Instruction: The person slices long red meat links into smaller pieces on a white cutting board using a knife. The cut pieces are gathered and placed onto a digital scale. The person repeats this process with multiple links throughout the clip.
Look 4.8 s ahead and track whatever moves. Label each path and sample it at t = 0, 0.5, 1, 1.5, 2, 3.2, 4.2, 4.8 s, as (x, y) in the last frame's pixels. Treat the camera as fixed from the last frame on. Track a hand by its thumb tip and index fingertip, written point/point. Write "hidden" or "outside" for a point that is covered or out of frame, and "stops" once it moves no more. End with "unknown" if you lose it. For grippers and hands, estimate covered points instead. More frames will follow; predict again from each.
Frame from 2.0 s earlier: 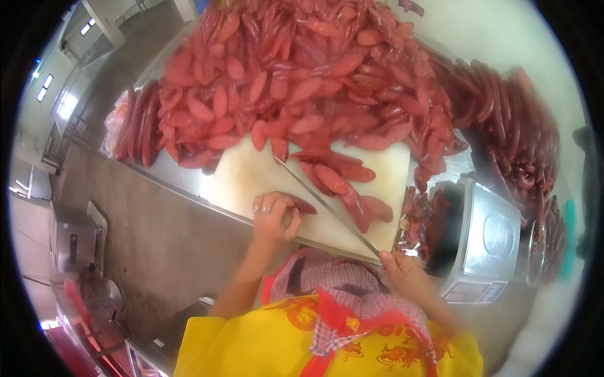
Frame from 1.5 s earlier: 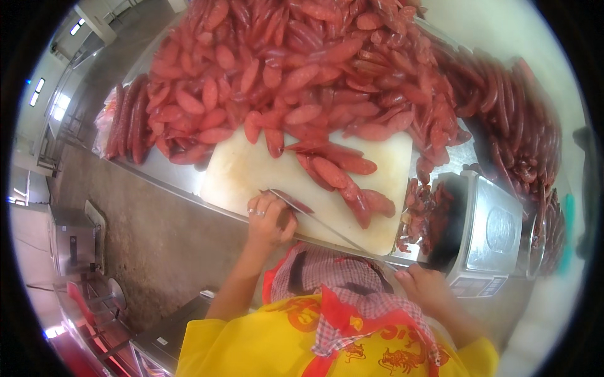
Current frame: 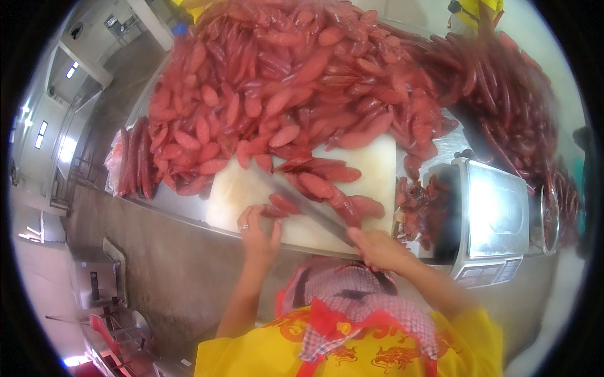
long kitchen knife: (313, 213) (393, 226) (397, 219) (408, 206) (426, 198) (440, 200) (440, 197) (348, 187)
handful of red sausage slices: (316, 176) (317, 171) (319, 166) (350, 129) (380, 27) hidden hidden hidden
left hand: (275, 220)/(264, 209) (315, 180)/(277, 167) (314, 214)/(328, 164) (348, 157)/(358, 137) (381, 40)/(374, 21) (388, 127)/(396, 115) (352, 121)/(357, 101) (292, 140)/(240, 100)
right hand: (351, 229)/(363, 257) (420, 257)/(409, 287) (424, 250)/(412, 280) (430, 247)/(411, 276) (441, 244)/(414, 269) (450, 245)/(421, 267) (448, 251)/(422, 265) (383, 202)/(400, 192)

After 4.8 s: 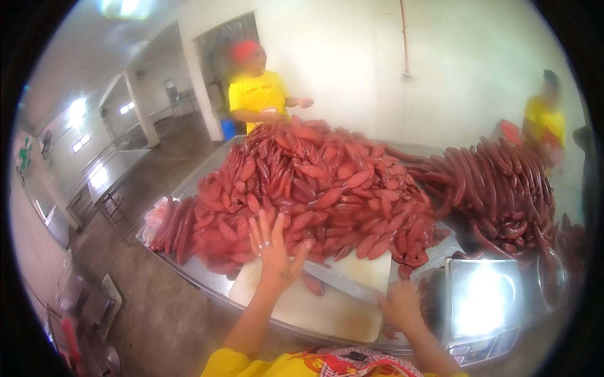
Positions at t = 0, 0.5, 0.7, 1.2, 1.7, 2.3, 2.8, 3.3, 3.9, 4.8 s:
long kitchen knife: (347, 287) (368, 292) stops
left hand: (309, 245)/(279, 213) (297, 263)/(288, 241) (302, 268)/(302, 257) (319, 277)/(329, 270) (322, 276)/(333, 269) (327, 279)/(330, 271) (326, 282)/(331, 275) (325, 277)/(328, 269) (329, 272)/(325, 267) (321, 271)/(332, 277)
right hand: (374, 298)/(390, 291) (334, 278)/(325, 258) (325, 294)/(318, 276) (329, 308)/(325, 294) (333, 307)/(329, 298) (331, 307)/(327, 300) (334, 307)/(328, 298) (334, 310)/(322, 299) (334, 316)/(327, 310) (335, 329)/(325, 317)

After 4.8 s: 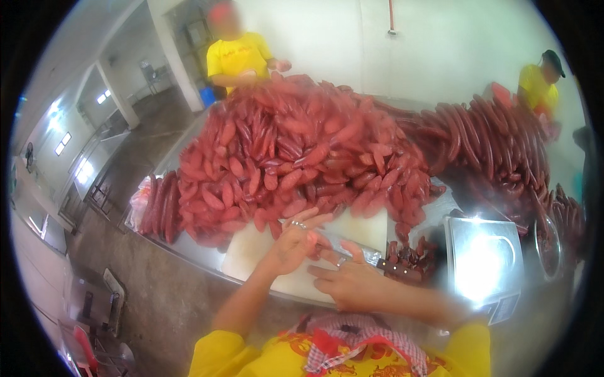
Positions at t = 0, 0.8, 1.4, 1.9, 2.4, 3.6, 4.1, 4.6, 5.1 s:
long kitchen knife: (364, 253) (346, 246) (346, 247) (362, 257) (387, 228) (401, 211) (417, 209) (429, 205) (454, 218)
few red sausage slices: hidden (304, 243) (306, 248) (303, 237) (312, 233) (309, 234) (337, 200) hidden hidden
left hand: (315, 236)/(327, 241) (324, 265)/(320, 250) (317, 255)/(308, 246) (295, 249)/(284, 238) (314, 228)/(306, 228) (317, 250)/(288, 211) (356, 193)/(346, 159) (380, 161)/(367, 128) (394, 150)/(391, 135)
right hand: (335, 298)/(323, 285) (392, 281)/(399, 271) (395, 277)/(403, 266) (396, 302)/(401, 302) (396, 302)/(394, 288) (397, 295)/(400, 298) (405, 293)/(408, 297) (408, 284)/(409, 288) (417, 301)/(418, 301)

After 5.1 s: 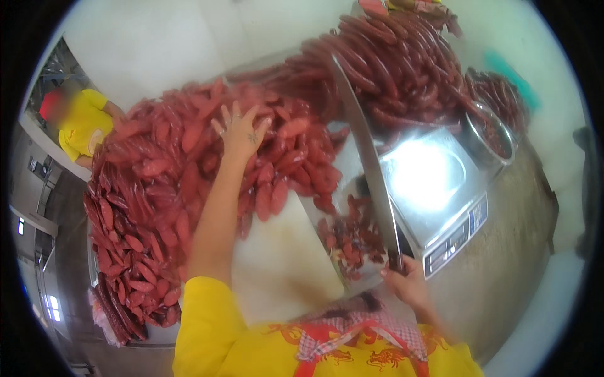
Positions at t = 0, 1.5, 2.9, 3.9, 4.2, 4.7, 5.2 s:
long kitchen knife: (375, 174) (337, 198) (355, 181) (359, 174) (364, 159) (359, 163) (356, 164)
left hand: (269, 124)/(257, 109) (206, 291)/(175, 269) (278, 131)/(253, 104) (274, 216)/(261, 185) (284, 173)/(270, 144) (284, 169)/(271, 141) (291, 222)/(274, 184)
right hand: (381, 272)/(382, 269) (370, 292)/(374, 291) (366, 278)/(370, 278) (374, 260)/(379, 260) (376, 254)/(380, 254) (373, 256)/(378, 257) (373, 261)/(377, 260)

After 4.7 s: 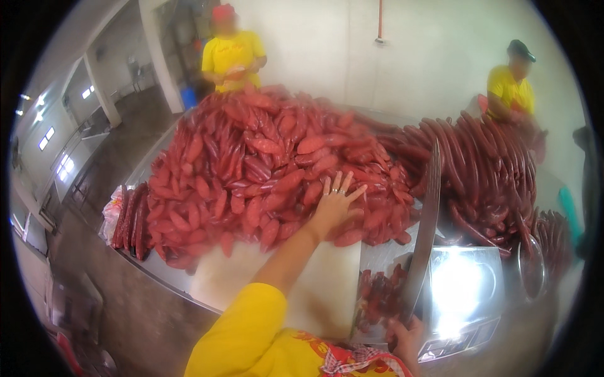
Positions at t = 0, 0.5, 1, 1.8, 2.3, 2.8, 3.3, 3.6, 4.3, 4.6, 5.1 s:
long kitchen knife: (425, 240) (422, 240) (424, 238) (487, 275) (515, 329) (533, 313) (530, 322) (524, 334) (483, 270) (448, 250) (440, 265)
long red sausage link: (475, 234) (475, 234) (475, 234) (475, 234) (475, 234) (475, 234) (474, 231) (485, 219) (252, 276) (264, 289) (267, 296)
left hand: (361, 214)/(365, 186) (341, 258)/(348, 221) (364, 240)/(368, 205) (366, 230)/(368, 200) (361, 229)/(367, 200) (437, 225)/(437, 218) (461, 235)/(469, 229) (472, 219)/(475, 210) (277, 271)/(276, 265) (278, 288)/(285, 289) (307, 304)/(306, 290)
right hand: (392, 318)/(394, 321) (389, 322)/(392, 323) (391, 316)/(394, 318) (416, 336)/(410, 342) (437, 364)/(430, 370) (466, 351)/(461, 357) (475, 351)/(472, 356) (468, 361)/(466, 365) (413, 331)/(415, 334) (371, 330)/(374, 334) (379, 335)/(379, 342)

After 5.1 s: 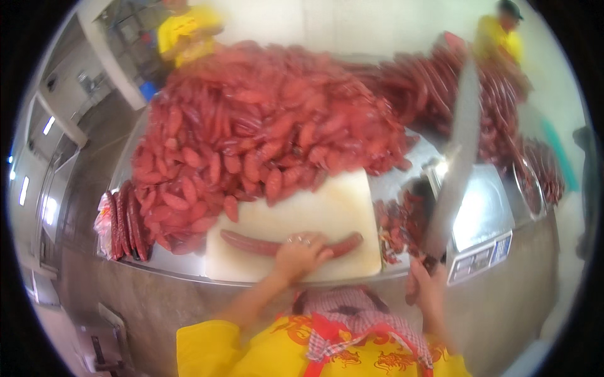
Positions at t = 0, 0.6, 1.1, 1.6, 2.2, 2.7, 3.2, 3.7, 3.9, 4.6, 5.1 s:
long kitchen knife: (453, 179) (391, 227) (374, 260) (376, 266) (368, 251) (371, 239) (379, 247) (364, 230) (349, 243) (328, 233) (324, 236)
long red sausage link: (291, 250) (303, 241) (304, 242) (304, 240) (308, 237) (309, 239) (307, 237) (307, 241) (305, 244) (302, 241) (296, 240)
left hand: (329, 250)/(325, 235) (341, 240)/(336, 226) (339, 240)/(329, 228) (336, 236)/(333, 226) (340, 232)/(335, 222) (349, 232)/(342, 217) (344, 237)/(340, 216) (344, 256)/(342, 239) (344, 259)/(342, 250) (342, 258)/(339, 251) (338, 258)/(335, 249)
right hand: (413, 261)/(414, 269) (408, 282)/(406, 290) (406, 300)/(413, 299) (406, 309)/(415, 307) (394, 293)/(404, 294) (395, 287)/(395, 302) (407, 285)/(396, 310) (408, 285)/(406, 287) (401, 268)/(407, 274) (373, 250)/(382, 257) (367, 256)/(379, 263)

